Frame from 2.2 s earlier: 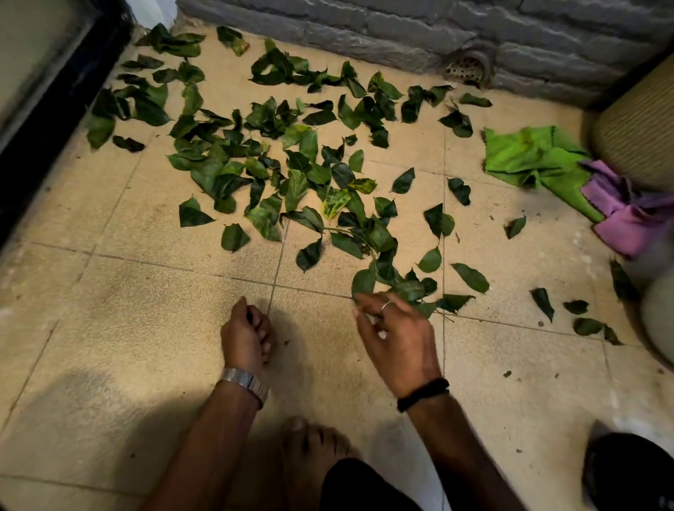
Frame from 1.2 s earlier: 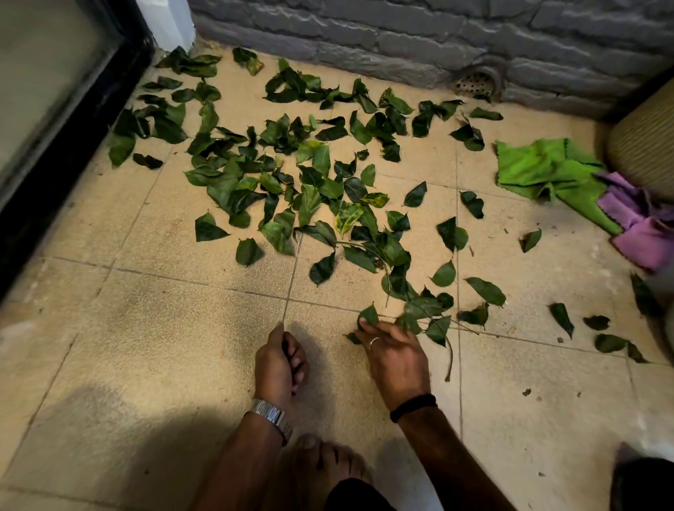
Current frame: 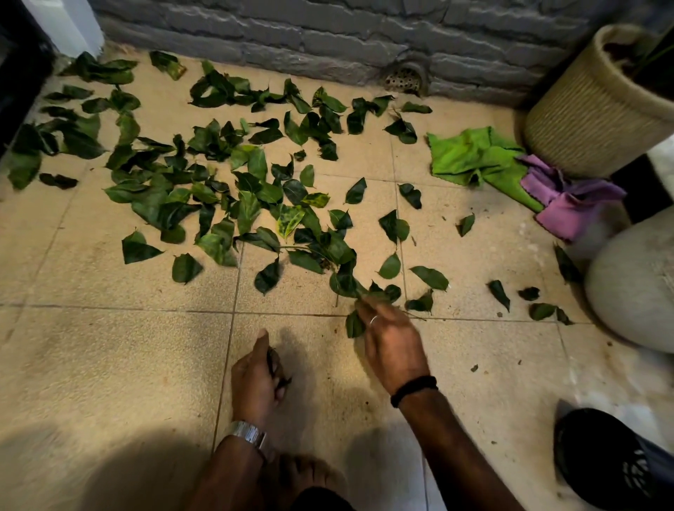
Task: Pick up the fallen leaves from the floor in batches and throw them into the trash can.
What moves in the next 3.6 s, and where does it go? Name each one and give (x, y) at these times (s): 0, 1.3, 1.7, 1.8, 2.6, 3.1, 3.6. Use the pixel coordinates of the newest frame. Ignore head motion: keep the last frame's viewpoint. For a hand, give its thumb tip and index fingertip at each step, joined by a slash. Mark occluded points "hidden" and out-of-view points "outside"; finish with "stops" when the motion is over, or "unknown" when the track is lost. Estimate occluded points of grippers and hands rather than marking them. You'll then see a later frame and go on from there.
bunch of green leaves: (274, 369) (289, 353) (275, 355) (273, 354) (326, 356) (326, 344) (305, 353)
left hand: (266, 331)/(273, 369) (274, 325)/(290, 346) (257, 321)/(284, 347) (261, 323)/(284, 346) (323, 325)/(339, 333) (317, 327)/(335, 340) (295, 321)/(312, 335)
right hand: (369, 326)/(358, 308) (317, 368)/(295, 343) (367, 319)/(366, 307) (382, 312)/(379, 301) (384, 345)/(389, 324) (329, 389)/(307, 361) (417, 319)/(408, 309)

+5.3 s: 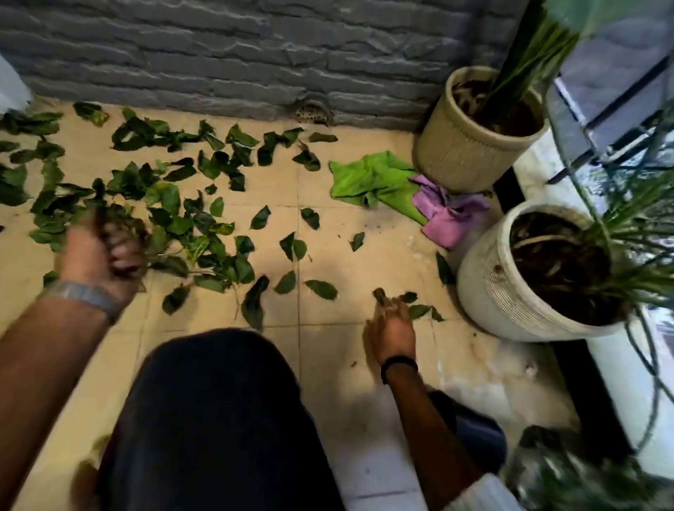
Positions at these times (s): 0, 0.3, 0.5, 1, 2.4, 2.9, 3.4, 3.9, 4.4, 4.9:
bunch of green leaves: hidden (204, 296) (269, 306) (276, 312) (246, 323) (256, 322) (249, 299) (255, 315) (254, 306) (249, 317)

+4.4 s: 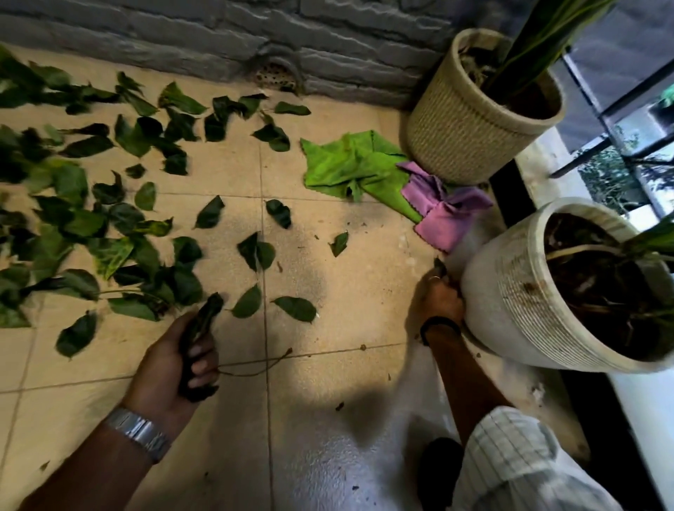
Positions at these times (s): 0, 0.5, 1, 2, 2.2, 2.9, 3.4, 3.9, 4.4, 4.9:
bunch of green leaves: (194, 358) (187, 373) (191, 365) (112, 382) (100, 389) (97, 393) (108, 393) (104, 410) (66, 409) (41, 403)
long curled dark leaf: (209, 311) (209, 311) (209, 311) (209, 311) (209, 311) (209, 311) (209, 311) (209, 311) (209, 311) (224, 304)
left hand: (195, 310)/(204, 335) (184, 323)/(184, 361) (186, 318)/(197, 337) (99, 337)/(99, 358) (92, 340)/(89, 367) (89, 345)/(86, 371) (106, 340)/(112, 365) (93, 360)/(103, 385) (49, 364)/(50, 389) (23, 357)/(21, 384)
right hand: (431, 285)/(436, 278) (358, 245)/(346, 230) (310, 262)/(306, 254) (280, 319)/(267, 304) (295, 320)/(291, 299) (256, 335)/(237, 324) (119, 380)/(114, 368) (135, 416)/(111, 400) (221, 360)/(209, 335) (217, 329)/(208, 313)

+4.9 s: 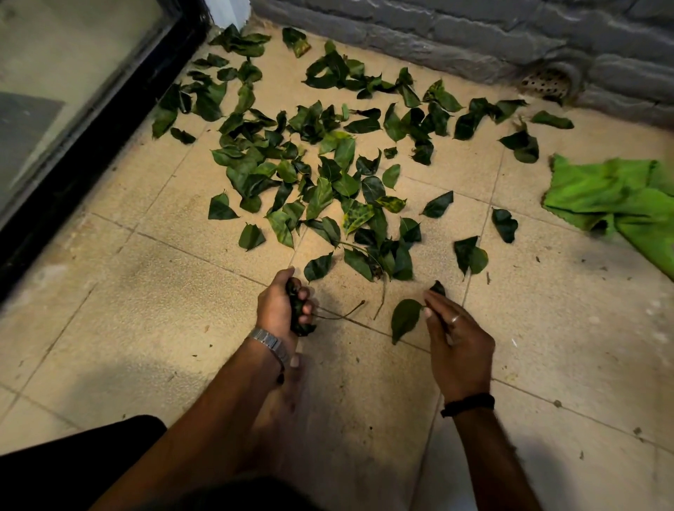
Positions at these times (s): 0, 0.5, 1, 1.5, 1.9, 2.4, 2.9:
bunch of green leaves: (298, 307) (336, 323) (304, 306) (245, 293) (223, 303) (202, 299) (195, 295)
long curled dark leaf: (436, 292) (337, 307) (328, 355) (328, 355) (328, 355) (285, 291) (240, 250)
left hand: (297, 270)/(295, 288) (336, 287)/(349, 297) (297, 280)/(298, 288) (235, 270)/(238, 284) (210, 280)/(212, 294) (188, 274)/(192, 290) (185, 268)/(186, 280)
right hand: (429, 313)/(427, 294) (346, 323)/(339, 300) (406, 325)/(404, 304) (320, 287)/(306, 283) (333, 327)/(321, 325) (294, 287)/(279, 283) (239, 240)/(231, 224)

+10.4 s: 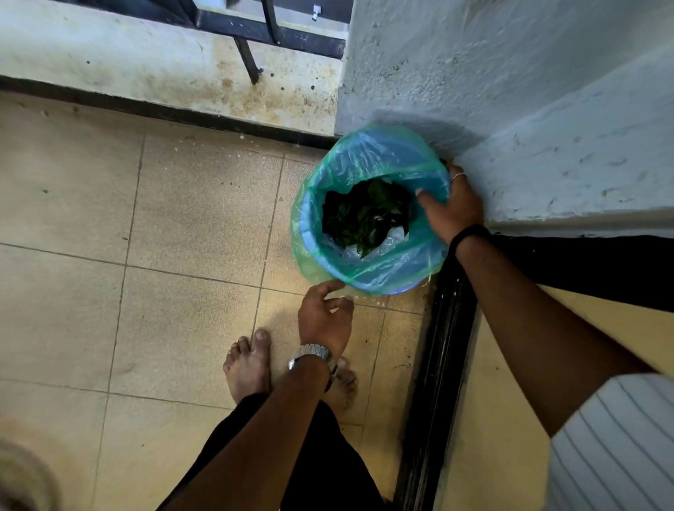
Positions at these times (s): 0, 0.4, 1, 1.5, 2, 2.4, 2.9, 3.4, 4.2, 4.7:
green plastic trash bag: (371, 209) (384, 206) (380, 219) (383, 223) (374, 219) (384, 205) (391, 210) (366, 214) stops
left hand: (348, 296)/(344, 282) (350, 215)/(350, 173) (340, 148)/(344, 155) (324, 246)/(299, 199) (336, 286)/(346, 298) (332, 282)/(339, 296) (356, 144)/(341, 150) (289, 160)/(295, 183) outside unknown
right hand: (420, 192)/(436, 169) (395, 220)/(399, 192) (430, 270)/(422, 256) (419, 265)/(466, 258) (439, 172)/(458, 144) (453, 127)/(449, 132) (450, 231)/(459, 206) (454, 255)/(455, 225) outside unknown

